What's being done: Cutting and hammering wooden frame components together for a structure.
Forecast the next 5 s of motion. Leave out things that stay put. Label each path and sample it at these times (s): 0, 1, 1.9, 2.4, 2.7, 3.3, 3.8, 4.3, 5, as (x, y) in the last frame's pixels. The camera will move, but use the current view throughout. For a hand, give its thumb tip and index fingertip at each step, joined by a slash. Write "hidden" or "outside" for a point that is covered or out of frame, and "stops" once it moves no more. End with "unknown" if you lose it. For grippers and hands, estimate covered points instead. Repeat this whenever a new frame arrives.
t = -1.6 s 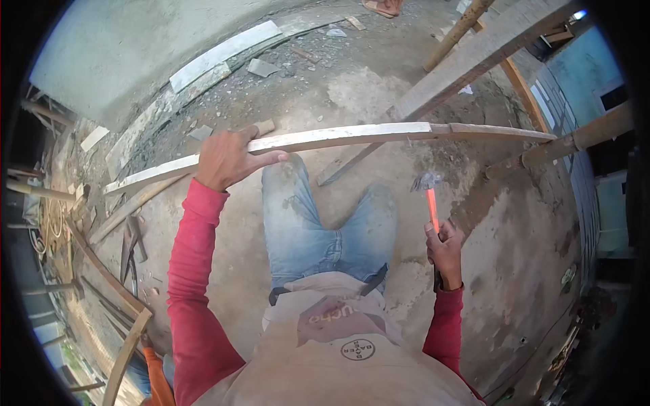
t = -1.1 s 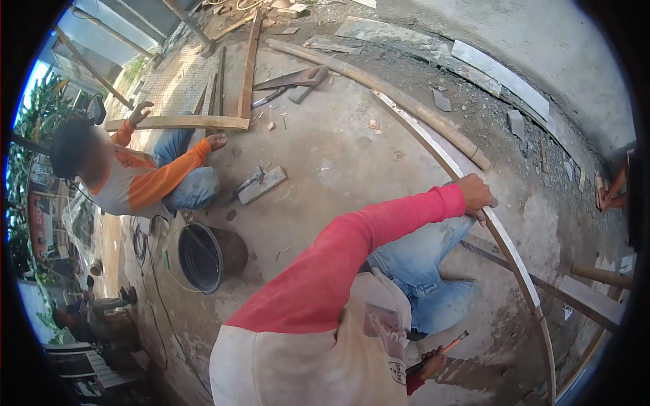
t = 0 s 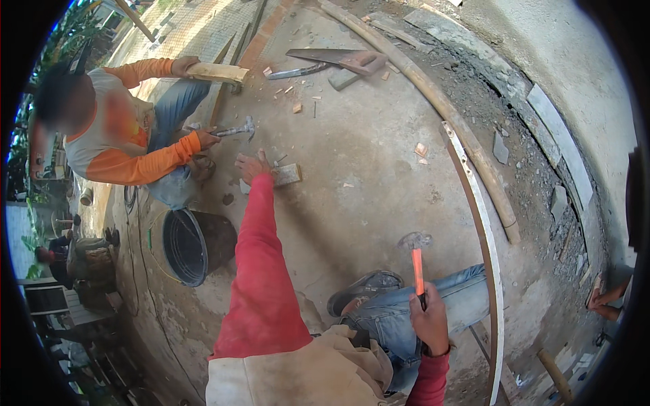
orange-handled claw hammer: (418, 274) (373, 221) stops
grey steel claw hammer: (227, 132) (210, 160) (465, 346) (449, 384) (447, 394) (450, 385) (447, 387) (454, 378) (446, 390)
long white-edged wooden plank: (491, 262) (491, 262) (491, 262) (492, 337) (492, 335) (491, 327) (491, 324) (489, 348) (494, 351)
left hand: (262, 151)/(244, 157) (255, 155)/(237, 161) (469, 365)/(475, 349) (464, 252)/(483, 222) (474, 246)/(478, 217) (474, 244)/(474, 213) (472, 226)/(474, 199) (472, 257)/(474, 227) (476, 255)/(476, 224)
right hand: (414, 295)/(416, 294) (393, 236)/(394, 235) (430, 354)/(441, 346) (430, 393)/(430, 390) (429, 399)/(423, 401) (434, 388)/(432, 383) (430, 391)/(420, 396) (443, 374)/(436, 380) (425, 394)/(420, 395)

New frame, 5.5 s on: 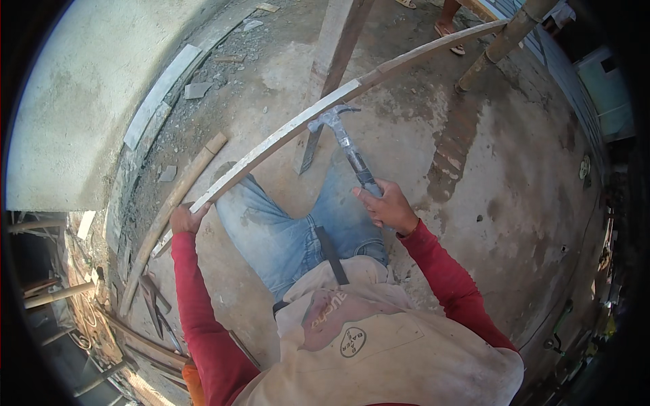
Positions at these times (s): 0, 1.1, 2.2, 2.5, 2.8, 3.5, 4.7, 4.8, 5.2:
grey steel claw hammer: (356, 162) (352, 178) (281, 192) (273, 205) (273, 212) (271, 208) (274, 191) stops
long white-edged wooden plank: (305, 119) (301, 118) (180, 281) stops
black bucket of nails: hidden hidden outside (294, 397) (292, 386) (279, 362) stops
dark metal chisel: hidden hidden outside outside outside (242, 385) (282, 373) stops
left hand: (209, 204)/(197, 206) (212, 202)/(199, 203) (298, 390)/(294, 398) (285, 369)/(283, 376) (277, 352)/(276, 361) (274, 346)/(269, 352) (284, 331)/(287, 333) (283, 331)/(286, 334) (292, 339)/(294, 340)
right hand: (356, 192)/(365, 196) (342, 210)/(351, 214) (302, 204)/(303, 195) (293, 209)/(293, 204) (290, 212)/(291, 205) (290, 210)/(292, 204) (297, 196)/(300, 193) stops

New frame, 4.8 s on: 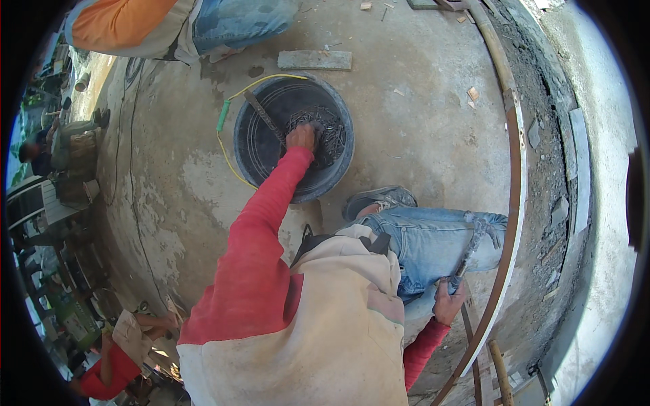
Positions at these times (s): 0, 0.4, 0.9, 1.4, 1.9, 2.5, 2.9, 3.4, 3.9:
grey steel claw hammer: (464, 264) (466, 263) (464, 265) (466, 268) (467, 268) (468, 269) (466, 270) (468, 276) (470, 292)
left hand: (318, 130)/(311, 130) (302, 134)/(299, 133) (317, 137)/(310, 138) (315, 133)/(312, 134) (316, 130)/(313, 127) (319, 133)/(311, 130) (318, 132)/(308, 135) (312, 131)/(308, 132) (318, 117)/(322, 118)
right hand: (445, 278)/(445, 283) (444, 278)/(444, 283) (443, 277)/(444, 281) (442, 276)/(443, 279) (443, 275)/(443, 279) (441, 274)/(441, 277) (440, 274)/(440, 277) (440, 272)/(439, 276) (437, 278)/(432, 283)

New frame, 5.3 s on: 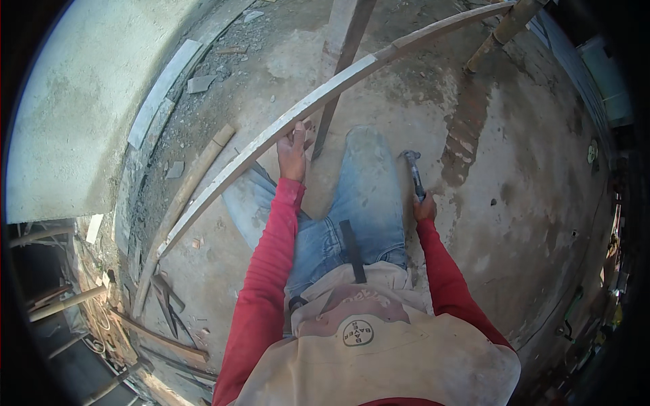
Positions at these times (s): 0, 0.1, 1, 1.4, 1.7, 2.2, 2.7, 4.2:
grey steel claw hammer: (417, 183) (408, 184) (392, 135) (392, 135) hidden hidden hidden (397, 137)
long white-edged wooden plank: (313, 101) (309, 100) (304, 58) (326, 49) (333, 47) stops
steel nail: hidden hidden hidden (360, 116) (372, 43) (370, 40) (363, 43) (352, 54)
left hand: (300, 125)/(298, 120) (291, 122)/(291, 115) (287, 118)/(280, 103) (258, 117)/(246, 97) (312, 72)/(268, 65) (323, 58)/(303, 53) (325, 57)/(322, 69) (333, 47)/(332, 40)
right hand: (414, 196)/(422, 194) (408, 199)/(417, 195) (294, 184)/(296, 183) (354, 127)/(355, 118) (366, 63)/(372, 57) (357, 53)/(365, 46) (354, 58)/(363, 50) (393, 149)/(396, 148)

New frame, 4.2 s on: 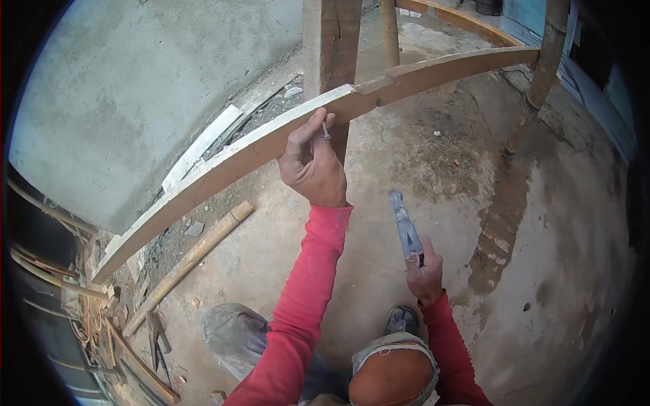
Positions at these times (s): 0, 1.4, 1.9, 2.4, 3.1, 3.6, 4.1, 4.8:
grey steel claw hammer: (409, 239) (411, 196) (403, 160) (344, 161) (351, 166) (440, 233) (475, 297) (533, 172)
long white-edged wooden plank: (300, 124) (301, 122) (297, 123) (294, 122) (297, 123) (312, 141) (314, 160) (304, 145)
steel nail: (325, 130) (330, 117) (319, 120) stops
left hand: (324, 123)/(320, 113) (324, 117)/(321, 106) (293, 131)/(258, 132) (310, 115)/(270, 75) (302, 118)/(282, 89) (338, 140)/(310, 95) (351, 147)/(322, 98) (256, 156)/(256, 133)
right hand: (407, 252)/(413, 250) (376, 175)/(380, 195) (373, 153)/(367, 162) (315, 163)/(315, 157) (331, 169)/(331, 174) (430, 237)/(440, 253) (457, 291)/(455, 312) (527, 160)/(525, 171)

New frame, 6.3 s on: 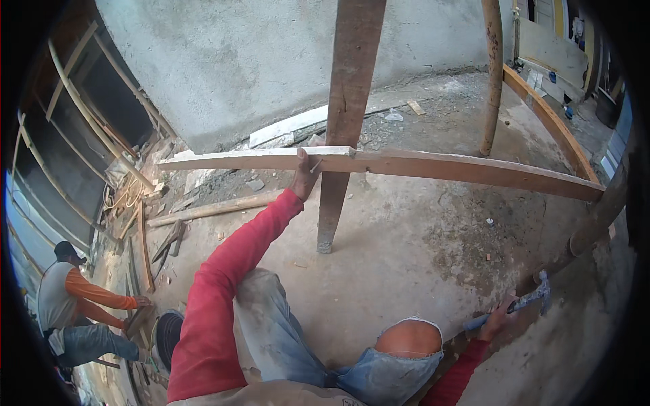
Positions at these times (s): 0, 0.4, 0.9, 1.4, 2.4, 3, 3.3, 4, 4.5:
grey steel claw hammer: (513, 307) (447, 191) (449, 191) (422, 240) (375, 242) (389, 270) (381, 224) (367, 212) (382, 226)
long white-edged wooden plank: (320, 159) (335, 158) (342, 157) (356, 154) (337, 146) (342, 146) (342, 148) (345, 144) (336, 150)
left hand: (297, 149)/(322, 141) (329, 155)/(351, 135) (345, 157)/(351, 133) (355, 147)/(360, 135) (324, 133)/(341, 118) (343, 136)/(353, 122) stops
right hand: (515, 291)/(507, 299) (431, 181)/(432, 201) (439, 163)/(441, 188) (399, 231)/(412, 232) (354, 236)/(363, 242) (365, 234)/(375, 236) (372, 222)/(369, 238) (366, 241)/(365, 258) (376, 216)/(375, 232)

